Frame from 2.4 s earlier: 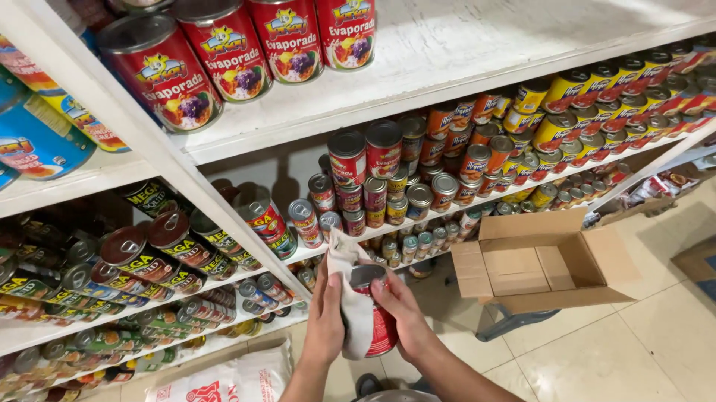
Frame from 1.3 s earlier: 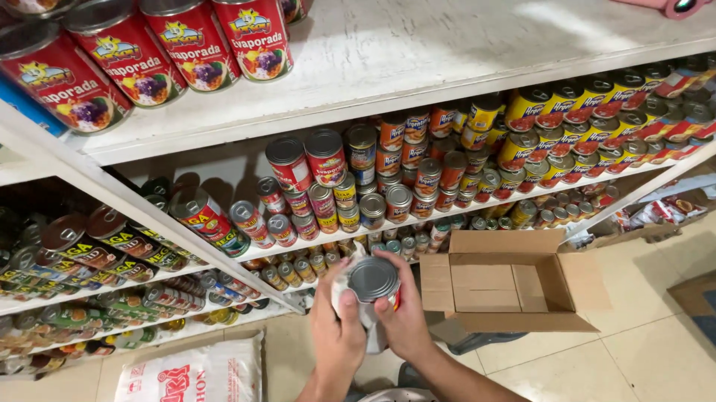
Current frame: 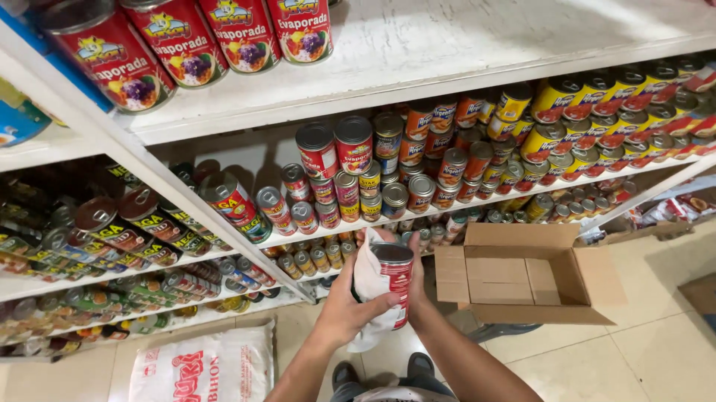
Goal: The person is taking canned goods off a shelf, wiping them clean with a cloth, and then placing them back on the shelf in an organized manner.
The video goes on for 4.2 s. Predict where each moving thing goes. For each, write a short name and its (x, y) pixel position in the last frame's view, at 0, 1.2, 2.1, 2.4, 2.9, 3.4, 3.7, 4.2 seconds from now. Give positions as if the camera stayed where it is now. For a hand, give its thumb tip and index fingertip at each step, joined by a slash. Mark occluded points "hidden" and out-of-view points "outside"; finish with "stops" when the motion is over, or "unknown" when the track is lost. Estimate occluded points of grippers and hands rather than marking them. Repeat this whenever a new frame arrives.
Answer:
red Evaporada milk can: (392, 286) (361, 288) (393, 284) (412, 259) (394, 272) (342, 293) (324, 273) (282, 275)
white cleaning cloth: (369, 290) (350, 275) (369, 272) (399, 267) (372, 286) (314, 280) (295, 293) (246, 301)
left hand: (394, 300)/(377, 254) (351, 278)/(354, 246) (355, 255)/(363, 237) (422, 292)/(386, 248) (356, 265)/(370, 265) (303, 266)/(314, 235) (314, 306)/(279, 266) (267, 312)/(222, 279)
right hand: (419, 240)/(385, 242) (382, 252)/(362, 246) (401, 262)/(400, 242) (430, 237)/(421, 222) (411, 244)/(403, 226) (363, 267)/(349, 246) (341, 248)/(327, 238) (295, 249)/(282, 239)

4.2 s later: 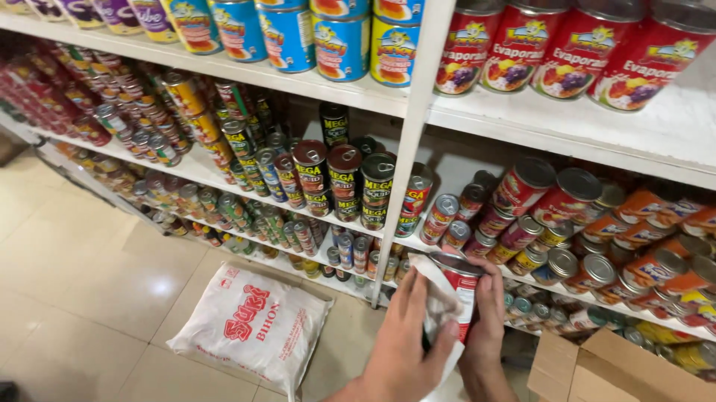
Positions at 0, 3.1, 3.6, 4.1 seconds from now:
red Evaporada milk can: (456, 296) hidden (472, 302) (529, 311)
white cleaning cloth: (437, 307) hidden (439, 293) (488, 287)

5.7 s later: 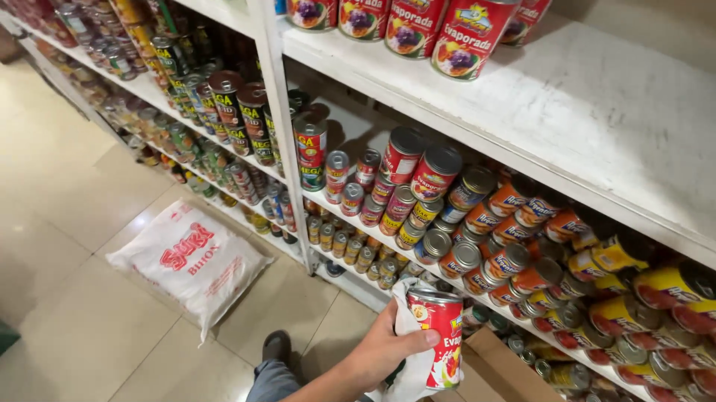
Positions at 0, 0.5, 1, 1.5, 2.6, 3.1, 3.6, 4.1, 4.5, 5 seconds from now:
red Evaporada milk can: (436, 338) (434, 345) (431, 334) (431, 305) (292, 241) (293, 256) (318, 253) (384, 286) (417, 290) (440, 313)
white cleaning cloth: (408, 352) (405, 360) (405, 352) (403, 302) (276, 233) (274, 241) (288, 268) (326, 301) (362, 311) (387, 299)
left hand: (431, 340)/(427, 307) (425, 343)/(423, 310) (422, 333)/(420, 304) (412, 314)/(417, 269) (271, 265)/(286, 215) (276, 276)/(298, 229) (302, 273)/(321, 235) (315, 348)/(345, 277) (369, 309)/(361, 285) (396, 319)/(396, 313)

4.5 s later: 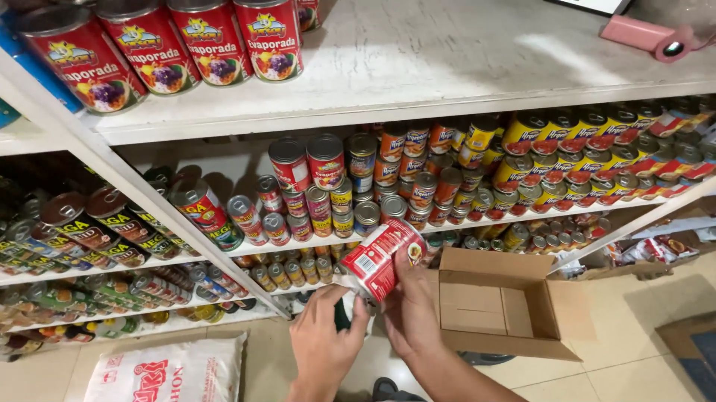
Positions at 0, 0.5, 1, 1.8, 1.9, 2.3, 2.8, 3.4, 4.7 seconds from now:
red Evaporada milk can: (384, 259) (411, 264) (410, 269) (321, 264) (312, 264) (264, 280) (226, 284) (276, 293) (337, 248)
white cleaning cloth: (354, 306) (367, 280) (368, 276) (271, 274) (264, 280) (191, 285) (135, 324) (222, 298) (344, 330)
left hand: (358, 300)/(339, 286) (383, 290)/(381, 285) (390, 290)/(381, 278) (286, 285)/(278, 271) (280, 295)/(272, 278) (220, 293)/(218, 283) (148, 294)/(150, 286) (239, 270)/(244, 266) (333, 295)/(331, 259)
right hand: (408, 253)/(386, 252) (434, 249)/(401, 244) (433, 253)/(400, 251) (350, 245)/(320, 243) (343, 244)/(312, 244) (286, 253)/(263, 259) (207, 331)/(235, 253) (256, 335)/(263, 261) (353, 251)/(339, 203)

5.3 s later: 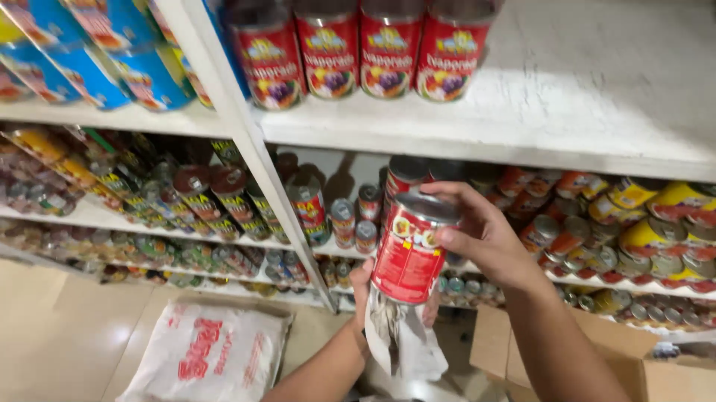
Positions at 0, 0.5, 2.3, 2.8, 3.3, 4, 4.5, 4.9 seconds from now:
red Evaporada milk can: (412, 248) (357, 190) outside outside hidden hidden hidden hidden
white cleaning cloth: (401, 335) (332, 289) hidden hidden hidden (484, 398) (422, 391) (356, 385)
left hand: (368, 254)/(432, 259) (334, 203)/(374, 249) unknown
right hand: (438, 236)/(426, 193) (390, 194)/(371, 123) outside (498, 0)/outside outside (511, 373)/(506, 371) (489, 253)/(499, 244) (445, 230)/(469, 217)

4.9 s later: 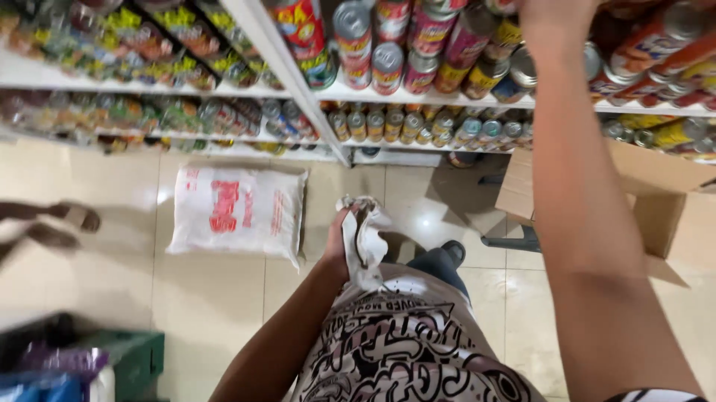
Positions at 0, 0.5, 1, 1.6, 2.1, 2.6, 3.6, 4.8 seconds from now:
white cleaning cloth: (362, 240) (392, 221) (532, 194) (649, 221) (655, 247) (543, 218) (459, 203) (546, 222)
red Evaporada milk can: hidden (458, 193) (548, 219) (690, 260) hidden hidden hidden (634, 247)
left hand: (354, 204)/(370, 210) (382, 185)/(405, 201) (534, 238)/(556, 193) (648, 219)/(643, 164) (644, 274)/(660, 207) (535, 254)/(522, 180) (462, 222)/(443, 148) (551, 208)/(529, 166)
right hand: (486, 18)/outside (453, 204)/(473, 174) (508, 199)/(513, 175) (632, 209)/(575, 201) (651, 239)/(627, 207) (559, 226)/(556, 182) (485, 196)/(464, 180) (577, 203)/(545, 200)

